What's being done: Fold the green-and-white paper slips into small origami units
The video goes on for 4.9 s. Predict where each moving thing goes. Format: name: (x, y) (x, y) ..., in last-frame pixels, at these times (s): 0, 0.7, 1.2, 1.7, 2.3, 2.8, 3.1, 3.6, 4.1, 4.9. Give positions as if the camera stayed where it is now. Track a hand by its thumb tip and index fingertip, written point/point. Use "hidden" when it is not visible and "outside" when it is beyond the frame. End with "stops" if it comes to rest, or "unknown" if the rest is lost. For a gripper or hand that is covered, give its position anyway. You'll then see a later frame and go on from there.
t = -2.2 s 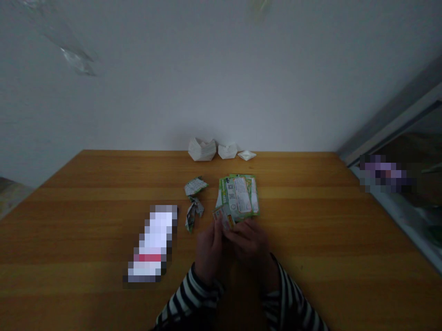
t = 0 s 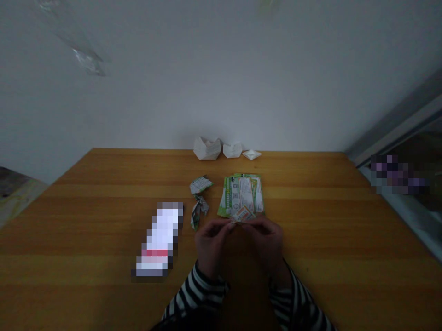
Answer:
folded green-and-white paper slip: (242, 216) (242, 218) (244, 218) (246, 218) (240, 221) (246, 216) (241, 222) (244, 224) (242, 224) (239, 230)
left hand: (233, 224)/(231, 224) (232, 221)/(230, 217) (231, 221)/(228, 215) (234, 223)/(227, 216) (239, 226)/(234, 218) (237, 227)/(235, 217) (234, 224)/(235, 219) (239, 225)/(234, 220) (238, 225)/(236, 221) (227, 215)/(238, 221)
right hand: (244, 226)/(245, 227) (244, 222)/(248, 229) (241, 223)/(248, 209) (243, 222)/(244, 207) (247, 223)/(243, 205) (251, 216)/(248, 206) (245, 221)/(236, 218) (247, 220)/(248, 204) (245, 220)/(244, 221) (248, 225)/(240, 227)

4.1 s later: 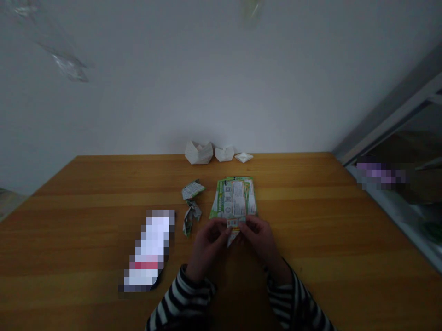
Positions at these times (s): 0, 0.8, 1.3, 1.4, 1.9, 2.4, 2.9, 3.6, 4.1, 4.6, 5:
left hand: (231, 230)/(230, 226) (219, 220)/(231, 226) (226, 229)/(230, 232) (227, 230)/(231, 229) (229, 232)/(234, 230) (230, 230)/(233, 234) (224, 229)/(230, 227) (225, 229)/(227, 220) (226, 231)/(231, 228) (228, 229)/(227, 227) (229, 227)/(225, 228)
right hand: (238, 224)/(237, 225) (242, 229)/(233, 231) (240, 227)/(233, 221) (240, 226)/(234, 220) (238, 225)/(235, 230) (235, 228)/(233, 232) (233, 229)/(235, 229) (234, 238)/(235, 218) (237, 226)/(239, 227) (234, 231)/(237, 230) (238, 223)/(237, 216)

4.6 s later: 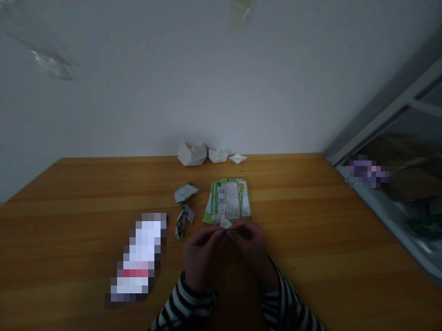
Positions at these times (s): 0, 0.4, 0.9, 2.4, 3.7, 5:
left hand: (222, 232)/(221, 230) (223, 230)/(219, 231) (213, 226)/(214, 224) (216, 229)/(214, 218) (222, 230)/(219, 216) (222, 232)/(227, 224)
right hand: (228, 233)/(231, 232) (231, 225)/(230, 219) (232, 225)/(235, 217) (220, 249)/(211, 240) (235, 227)/(228, 221) (231, 235)/(229, 220)

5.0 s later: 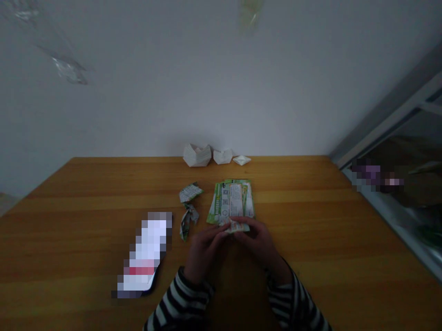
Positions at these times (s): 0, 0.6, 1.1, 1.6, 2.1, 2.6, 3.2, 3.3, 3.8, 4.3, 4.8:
folded green-and-white paper slip: (235, 227) (235, 228) (236, 228) (232, 230) (231, 233) (232, 233) (231, 235) (231, 235) (234, 233) (230, 230) (228, 231)
left hand: (226, 233)/(230, 225) (225, 230)/(227, 221) (227, 233)/(230, 222) (231, 239)/(226, 218) (229, 239)/(230, 229) (232, 245)/(232, 225) (236, 255)/(235, 224) (235, 250)/(235, 228) (233, 243)/(235, 230) (225, 229)/(226, 225) (228, 229)/(227, 223)
right hand: (235, 235)/(233, 221) (233, 238)/(231, 222) (239, 234)/(233, 227) (234, 240)/(233, 227) (236, 235)/(236, 229) (242, 239)/(240, 231) (246, 233)/(243, 231) (247, 230)/(244, 229) (239, 236)/(238, 232) (236, 229)/(236, 229) (239, 224)/(236, 216)

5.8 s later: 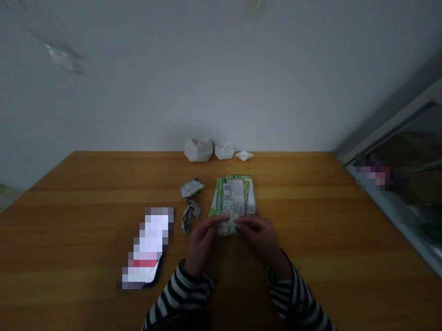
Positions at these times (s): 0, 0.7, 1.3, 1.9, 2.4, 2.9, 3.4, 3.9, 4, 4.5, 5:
left hand: (218, 224)/(227, 222) (229, 229)/(228, 221) (231, 240)/(241, 233) (230, 228)/(233, 239) (232, 226)/(238, 229) (230, 226)/(238, 227) (230, 226)/(236, 226) (233, 230)/(238, 221) (230, 226)/(237, 223) (231, 225)/(240, 232) (230, 226)/(242, 233)
right hand: (238, 226)/(235, 224) (237, 229)/(234, 222) (234, 233)/(235, 234) (233, 227)/(235, 235) (236, 224)/(233, 230) (236, 224)/(233, 229) (235, 225)/(231, 226) (237, 223)/(233, 213) (237, 224)/(232, 216) (236, 227)/(238, 206) (235, 229)/(231, 218)

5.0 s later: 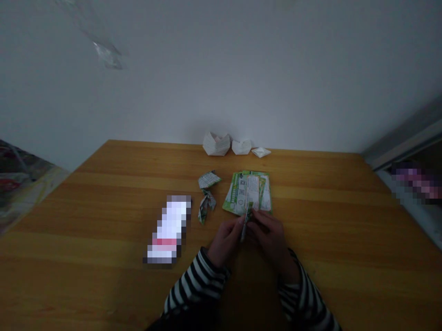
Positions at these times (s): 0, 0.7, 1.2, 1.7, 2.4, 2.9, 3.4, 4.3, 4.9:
left hand: (246, 219)/(256, 227) (249, 222)/(258, 233) (250, 229)/(251, 213) (247, 229)/(250, 208) (240, 225)/(246, 207) (239, 224)/(244, 206) (247, 231)/(249, 223) (247, 233)/(246, 232) (248, 230)/(244, 231)
right hand: (249, 223)/(246, 212) (251, 222)/(246, 213) (247, 228)/(243, 210) (257, 220)/(249, 220) (247, 228)/(247, 222) (246, 231)/(248, 226) (254, 222)/(252, 225) (252, 222)/(253, 214) (249, 232)/(247, 213)

